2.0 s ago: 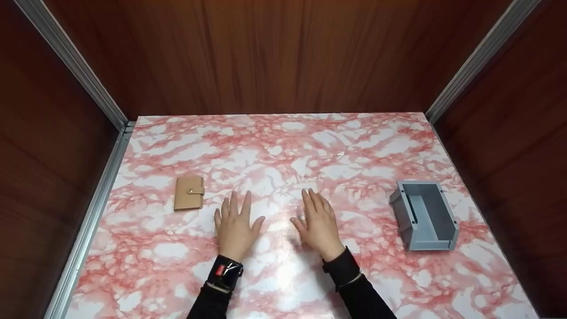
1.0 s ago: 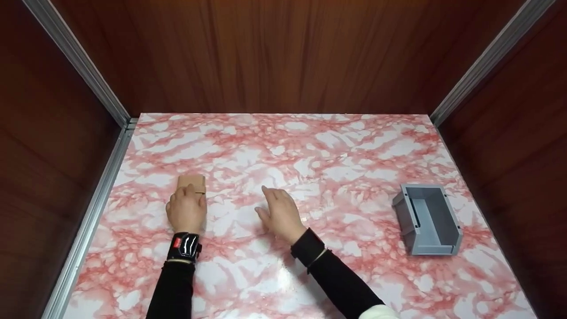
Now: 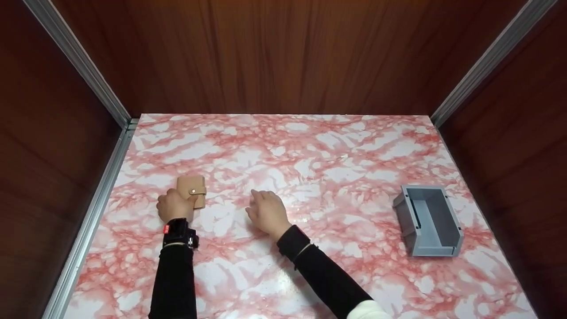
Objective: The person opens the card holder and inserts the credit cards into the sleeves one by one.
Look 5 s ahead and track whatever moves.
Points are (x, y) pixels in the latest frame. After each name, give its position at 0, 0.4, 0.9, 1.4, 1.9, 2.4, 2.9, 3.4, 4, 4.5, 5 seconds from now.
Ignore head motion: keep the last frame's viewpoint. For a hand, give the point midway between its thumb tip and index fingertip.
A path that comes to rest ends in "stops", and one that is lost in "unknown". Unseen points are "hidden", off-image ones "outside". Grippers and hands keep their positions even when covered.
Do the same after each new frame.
tan card holder: (191, 192) (191, 191) (200, 192) (218, 193) (236, 196) (252, 196) (272, 192) (287, 193) (295, 195) (296, 198) (296, 199)
left hand: (191, 193) (190, 191) (194, 189) (212, 189) (230, 192) (247, 193) (267, 190) (280, 192) (289, 194) (292, 197) (291, 199)
right hand: (254, 196) (254, 196) (250, 197) (247, 193) (254, 189) (270, 186) (290, 185) (303, 186) (311, 189) (311, 192) (310, 194)

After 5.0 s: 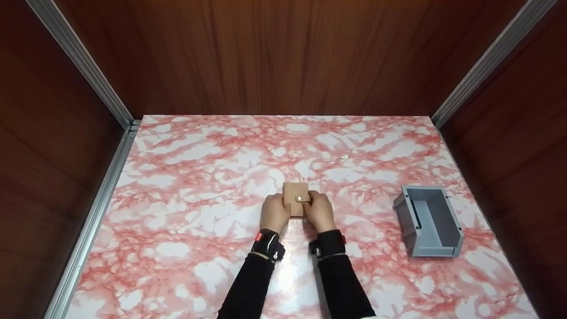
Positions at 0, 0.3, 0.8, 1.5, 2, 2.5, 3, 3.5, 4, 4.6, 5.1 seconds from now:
right hand: (310, 195) (310, 195) (306, 194) (304, 197) (305, 196) (306, 195) (307, 195) (316, 189) (324, 195) stops

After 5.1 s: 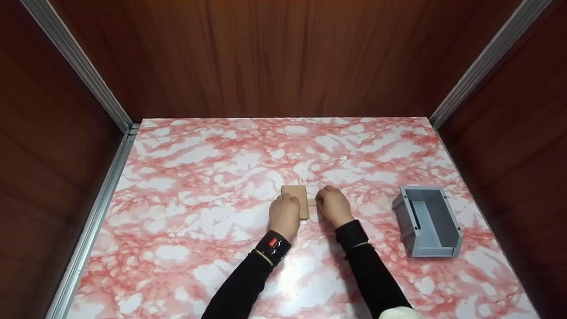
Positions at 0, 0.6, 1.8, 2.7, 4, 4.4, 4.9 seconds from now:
tan card holder: (295, 202) (295, 201) (295, 200) (293, 202) (283, 205) stops
left hand: (297, 204) (305, 208) (301, 200) (284, 193) (260, 202) stops

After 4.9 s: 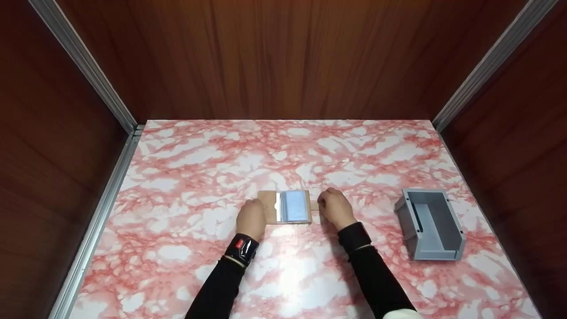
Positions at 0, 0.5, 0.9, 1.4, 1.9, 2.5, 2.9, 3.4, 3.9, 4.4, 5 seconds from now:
right hand: (325, 201) (325, 199) (336, 197) (363, 190) (394, 189) (425, 197) (425, 202) (423, 207) stops

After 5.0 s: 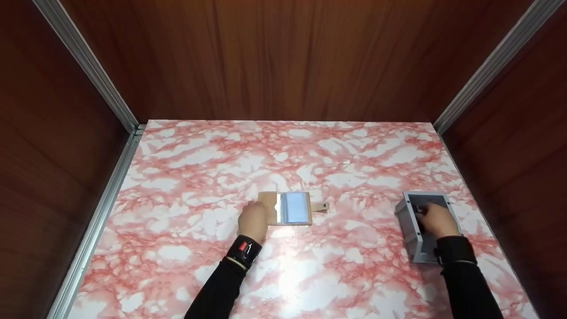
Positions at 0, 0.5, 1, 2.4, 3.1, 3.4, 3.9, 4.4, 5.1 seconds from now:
black credit card: (420, 214) (419, 214) (420, 216) (426, 211) (423, 194) (406, 188) (379, 186) (355, 184) (328, 186)
right hand: (424, 209) (423, 208) (425, 209) (438, 203) (435, 185) (418, 179) (389, 177) (366, 176) (339, 177)

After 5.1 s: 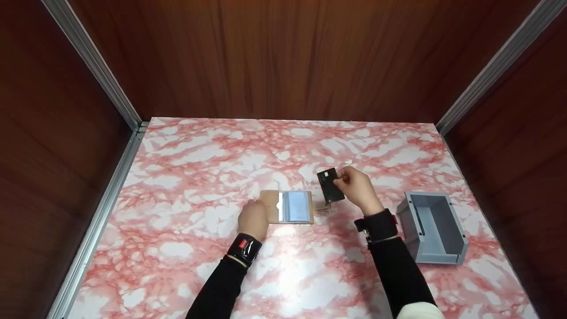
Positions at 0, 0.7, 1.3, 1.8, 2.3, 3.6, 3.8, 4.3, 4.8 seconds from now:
black credit card: (330, 185) (319, 191) (309, 195) (299, 200) (296, 200) (282, 200) (280, 201) stops
left hand: (265, 207) (268, 198) (281, 192) (292, 193) (292, 193) (280, 191) (278, 193) stops
right hand: (341, 177) (330, 183) (319, 187) (310, 192) (309, 193) (313, 194) (313, 196) (313, 204) (313, 206)

